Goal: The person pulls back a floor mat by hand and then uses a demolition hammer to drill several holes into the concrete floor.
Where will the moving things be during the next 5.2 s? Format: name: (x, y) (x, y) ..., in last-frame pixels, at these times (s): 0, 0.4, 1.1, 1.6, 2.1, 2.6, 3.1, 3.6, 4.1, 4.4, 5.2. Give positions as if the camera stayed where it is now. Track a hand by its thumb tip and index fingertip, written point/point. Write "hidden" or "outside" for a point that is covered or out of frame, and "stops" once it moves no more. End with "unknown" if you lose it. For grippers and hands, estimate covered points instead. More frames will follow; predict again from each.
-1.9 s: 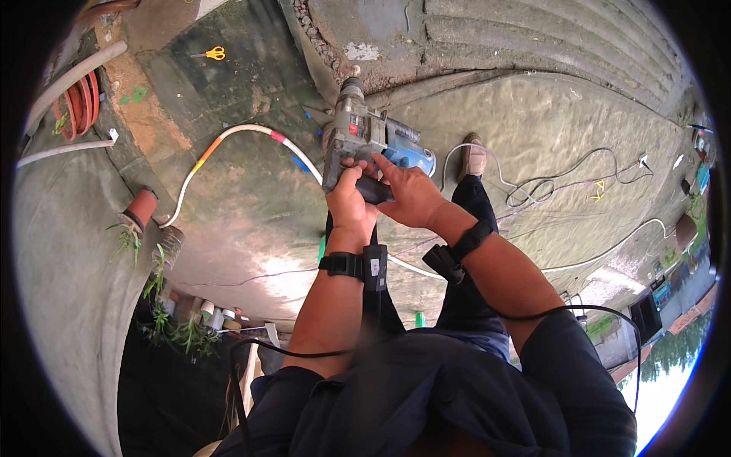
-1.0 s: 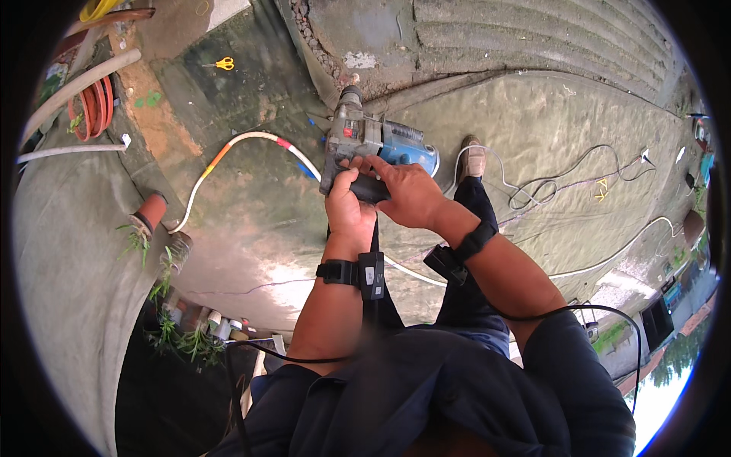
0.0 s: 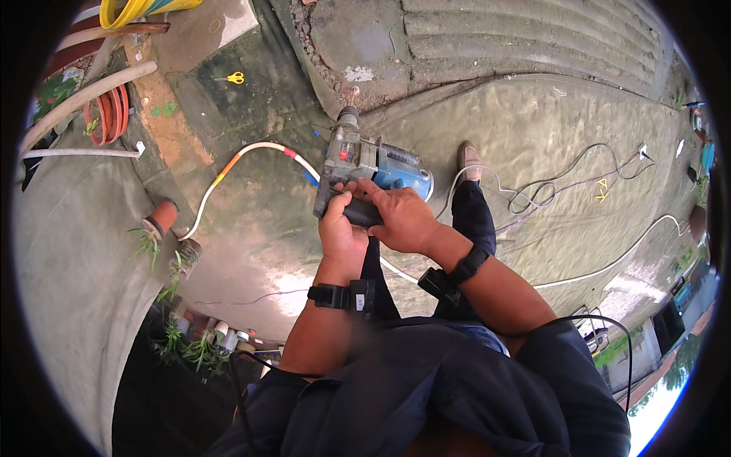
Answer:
blue and grey demolition hammer: (363, 166) (366, 187) (438, 199) (477, 184) (491, 176) (502, 166) (503, 160) (500, 154) (498, 137) (498, 134) (536, 163)
left hand: (346, 194)/(342, 186) (350, 221)/(346, 204) (420, 235)/(412, 215) (476, 214)/(467, 194) (498, 202)/(486, 185) (511, 189)/(497, 173) (510, 183)/(497, 168) (511, 174)/(498, 160) (505, 152)/(503, 151) (504, 149)/(505, 152) (541, 186)/(528, 172)
right hand: (376, 232)/(367, 180) (379, 258)/(370, 204) (441, 271)/(435, 220) (481, 255)/(483, 206) (502, 241)/(501, 201) (513, 232)/(511, 193) (513, 227)/(511, 186) (512, 221)/(510, 181) (503, 210)/(507, 177) (503, 209)/(507, 175) (539, 241)/(542, 201)

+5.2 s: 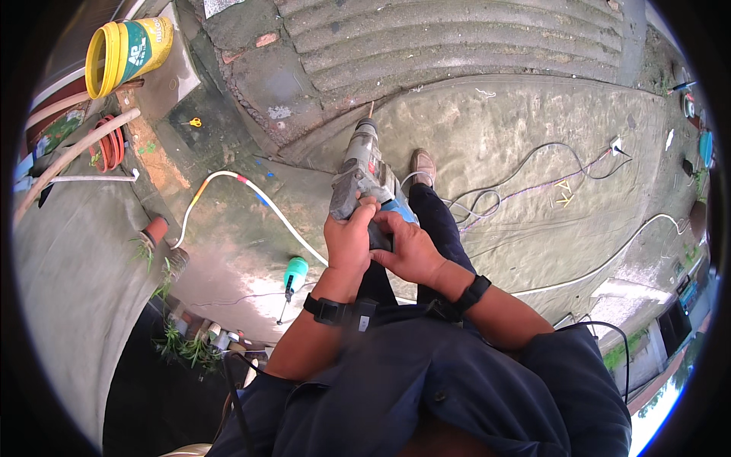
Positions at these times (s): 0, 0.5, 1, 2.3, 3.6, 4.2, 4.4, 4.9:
blue and grey demolition hammer: (368, 183) (400, 155) (415, 148) (410, 135) (409, 142) (410, 135) stops
left hand: (369, 205)/(362, 192) (409, 178)/(401, 163) (423, 170)/(414, 158) (419, 155)/(412, 147) (415, 165)/(409, 157) (414, 150)/(410, 144) stops
right hand: (375, 256)/(380, 218) (407, 228)/(415, 190) (426, 220)/(430, 183) (422, 205)/(426, 170) (421, 210)/(423, 175) (422, 200)/(423, 165) (423, 199)/(424, 164) (427, 197)/(427, 163)

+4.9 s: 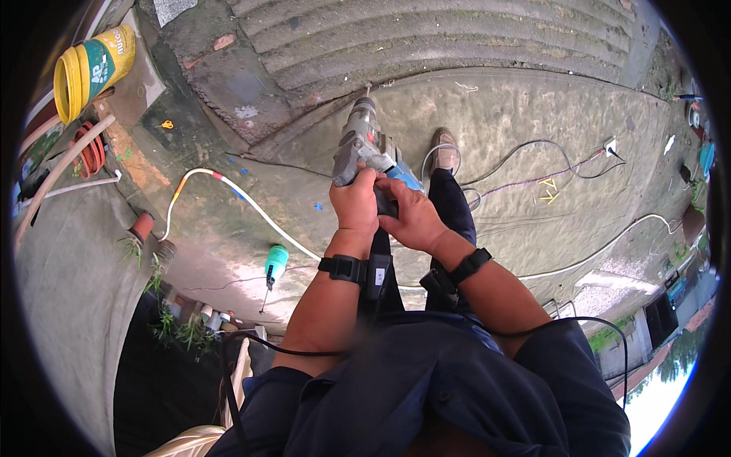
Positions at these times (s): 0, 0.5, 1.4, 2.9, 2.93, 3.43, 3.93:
right hand: (382, 219)/(383, 184) (380, 217)/(382, 180) (382, 212)/(382, 177) (388, 205)/(386, 172) stops

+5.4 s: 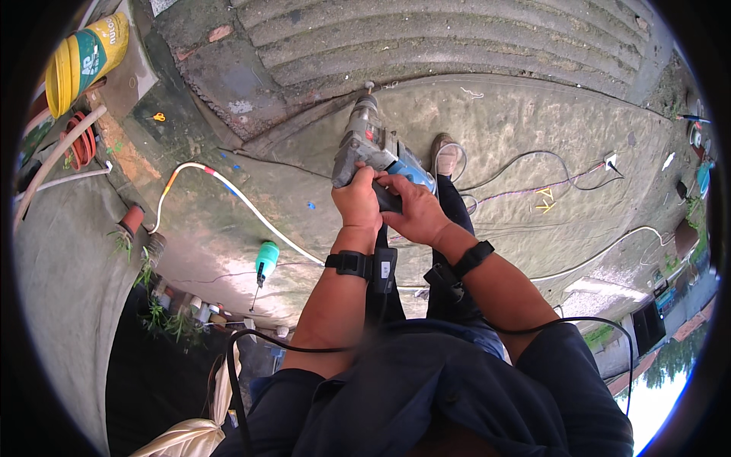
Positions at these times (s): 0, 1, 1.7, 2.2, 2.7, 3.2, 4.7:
blue and grey demolition hammer: (370, 149) (372, 149) (384, 152) (383, 156) (375, 160) (375, 150) (378, 147)
left hand: (370, 168)/(365, 164) (366, 167)/(364, 165) (359, 163)/(363, 166) (359, 161)/(364, 160) (362, 163)/(364, 163) (359, 153)/(362, 157) (358, 153)/(362, 157)
right hand: (384, 215)/(385, 183) (386, 213)/(383, 182) (392, 204)/(380, 171) (388, 209)/(380, 176) (377, 218)/(378, 183) (376, 202)/(375, 167) (377, 201)/(374, 168)

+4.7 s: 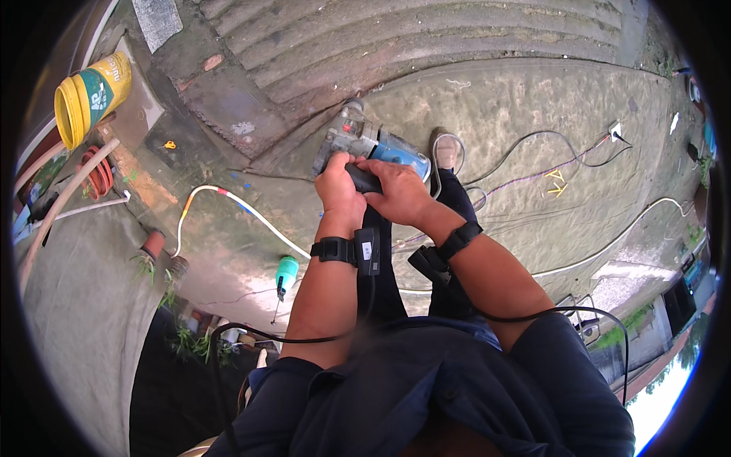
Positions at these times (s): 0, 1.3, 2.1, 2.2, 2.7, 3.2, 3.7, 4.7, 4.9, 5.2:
blue and grey demolition hammer: (363, 145) (358, 165) (333, 213) (334, 216) (360, 211) (356, 186) (352, 181) (358, 153) (360, 148) (360, 146)
left hand: (345, 153)/(350, 156) (337, 171)/(342, 172) (302, 233)/(299, 225) (299, 241)/(297, 232) (327, 231)/(325, 222) (336, 200)/(331, 194) (333, 195)/(329, 188) (341, 160)/(341, 155) (341, 152)/(344, 152) (346, 149)/(350, 155)
right hand: (369, 197)/(362, 165) (361, 218)/(357, 185) (331, 284)/(326, 247) (332, 293)/(326, 256) (359, 281)/(352, 244) (354, 252)/(353, 218) (348, 247)/(350, 213) (355, 209)/(359, 177) (360, 199)/(360, 168) (361, 199)/(361, 166)

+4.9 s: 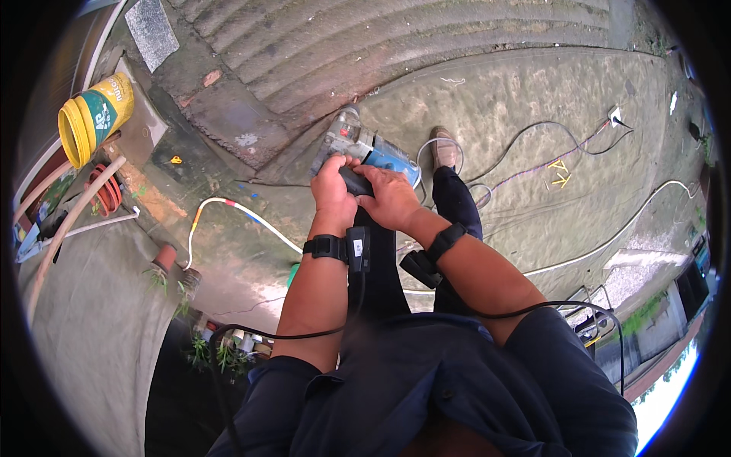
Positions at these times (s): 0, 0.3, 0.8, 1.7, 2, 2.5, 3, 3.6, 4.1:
left hand: (339, 155)/(343, 155) (344, 151)/(348, 157) (344, 150)/(348, 155) (343, 150)/(348, 155) (344, 149)/(349, 154) (343, 149)/(346, 154) (336, 156)/(341, 160) (335, 161)/(339, 165) (331, 169)/(334, 173)

